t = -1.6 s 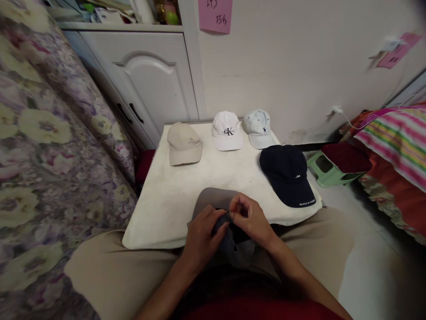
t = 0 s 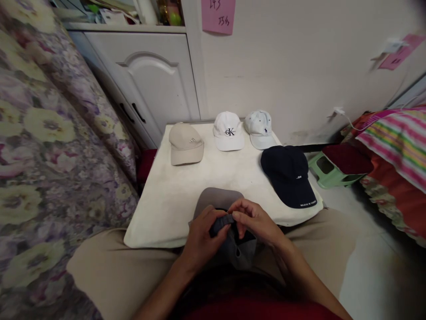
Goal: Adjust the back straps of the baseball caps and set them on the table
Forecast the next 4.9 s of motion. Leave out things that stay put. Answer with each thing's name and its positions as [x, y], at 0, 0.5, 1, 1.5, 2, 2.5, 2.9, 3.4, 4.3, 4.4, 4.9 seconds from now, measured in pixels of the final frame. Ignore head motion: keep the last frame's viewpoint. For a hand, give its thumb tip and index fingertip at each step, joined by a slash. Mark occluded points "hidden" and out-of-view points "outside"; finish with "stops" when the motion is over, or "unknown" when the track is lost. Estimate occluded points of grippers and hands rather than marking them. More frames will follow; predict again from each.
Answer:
left hand: [228, 224]/[229, 218] [229, 227]/[232, 220] [228, 225]/[227, 217] [227, 224]/[223, 220] [226, 224]/[223, 224] [226, 223]/[221, 228] [223, 221]/[218, 225] [224, 222]/[219, 226] [221, 225]/[216, 225] [221, 223]/[220, 223] [223, 226]/[222, 231]
right hand: [232, 214]/[230, 213] [228, 216]/[226, 214] [233, 214]/[227, 215] [233, 220]/[229, 219] [234, 221]/[230, 220] [232, 225]/[229, 223] [227, 229]/[224, 216] [224, 229]/[225, 221] [224, 230]/[223, 222] [224, 231]/[223, 222] [228, 235]/[226, 231]

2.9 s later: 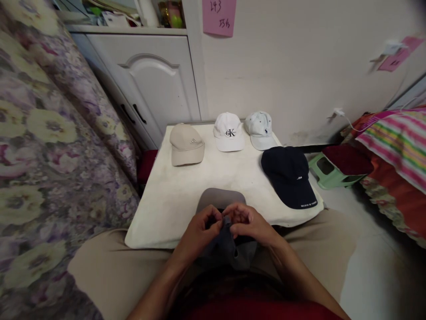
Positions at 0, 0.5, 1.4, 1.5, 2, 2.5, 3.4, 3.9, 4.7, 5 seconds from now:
left hand: [224, 221]/[219, 225] [225, 222]/[220, 226] [223, 225]/[217, 225] [222, 223]/[221, 223] [224, 226]/[223, 231] [224, 230]/[222, 234] [230, 229]/[231, 223] [227, 227]/[227, 222] [223, 226]/[225, 219] [225, 227]/[224, 223]
right hand: [228, 229]/[225, 216] [225, 229]/[226, 221] [226, 231]/[225, 222] [225, 231]/[224, 222] [230, 235]/[228, 231] [231, 227]/[233, 228] [234, 220]/[236, 224] stops

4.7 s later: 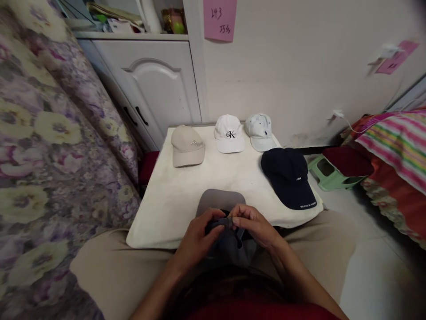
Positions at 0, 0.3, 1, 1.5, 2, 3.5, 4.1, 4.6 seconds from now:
gray Always baseball cap: [226, 229] [226, 229] [226, 230] [228, 233] [227, 233] [226, 235] [237, 266] [227, 206]
left hand: [223, 226]/[225, 219] [224, 226]/[224, 222] [224, 226]/[221, 232] [228, 227]/[223, 229] [230, 225]/[229, 235] [217, 232]/[217, 241] [186, 217]/[198, 222] [201, 173]/[204, 170]
right hand: [233, 221]/[235, 223] [232, 219]/[234, 222] [230, 221]/[233, 224] [233, 220]/[237, 223] [230, 220]/[234, 225] [253, 235]/[249, 229] [272, 216]/[257, 210] [238, 173]/[235, 171]

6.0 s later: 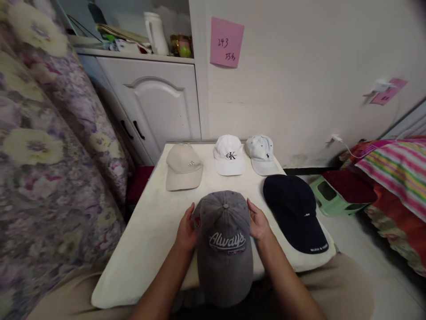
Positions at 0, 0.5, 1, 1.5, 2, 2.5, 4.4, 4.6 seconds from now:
gray Always baseball cap: [224, 244] [225, 242] [225, 241] [225, 241] [226, 243] [239, 212] [242, 209] [243, 208]
left hand: [198, 208]/[202, 201] [202, 211]/[206, 201] [202, 214]/[206, 204] [202, 214]/[205, 209] [202, 212]/[208, 207] [215, 184]/[222, 180] unknown
right hand: [245, 202]/[239, 203] [245, 208]/[242, 206] [247, 217]/[245, 209] [258, 301]/[254, 297] [247, 299]/[246, 289] [259, 255]/[254, 241] [255, 251]/[250, 256] [253, 253]/[249, 257]

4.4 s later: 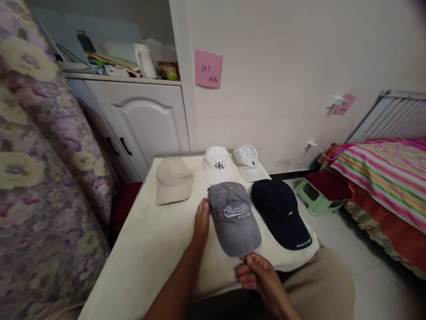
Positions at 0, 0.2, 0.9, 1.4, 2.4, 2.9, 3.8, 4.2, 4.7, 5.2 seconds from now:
beige baseball cap: [174, 180] [174, 180] [174, 180] [172, 182] [169, 201] [171, 227] [170, 300] outside outside outside
right hand: [246, 255]/[243, 261] [245, 256]/[242, 262] [221, 274]/[221, 277] [219, 270]/[219, 277] [220, 273]/[220, 279] [220, 275]/[220, 279] [204, 285]/[193, 273] [214, 309]/[199, 291] [221, 294]/[204, 281] [228, 274]/[208, 259]

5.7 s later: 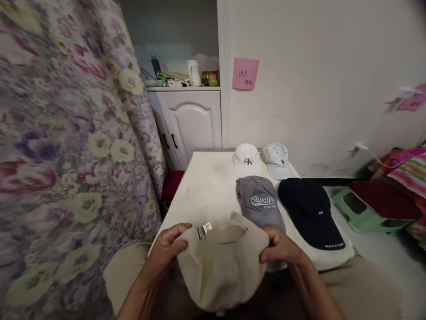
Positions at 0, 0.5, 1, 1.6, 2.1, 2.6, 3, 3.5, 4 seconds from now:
beige baseball cap: [222, 265] [228, 273] [232, 265] [223, 235] [226, 247] [226, 247] [225, 247] stops
left hand: [188, 239]/[191, 238] [200, 252]/[200, 261] [214, 241]/[212, 247] [210, 211]/[214, 213] [220, 233]/[221, 236] [214, 240]/[217, 241] [212, 241]/[215, 243] [209, 247]/[212, 249] [211, 246]/[213, 250]
right hand: [262, 263]/[256, 255] [267, 271]/[255, 257] [261, 240]/[260, 241] [248, 209]/[248, 216] [252, 218]/[246, 222] [244, 225]/[237, 231] [241, 231]/[236, 235] [230, 250]/[226, 256] [224, 253]/[221, 256]

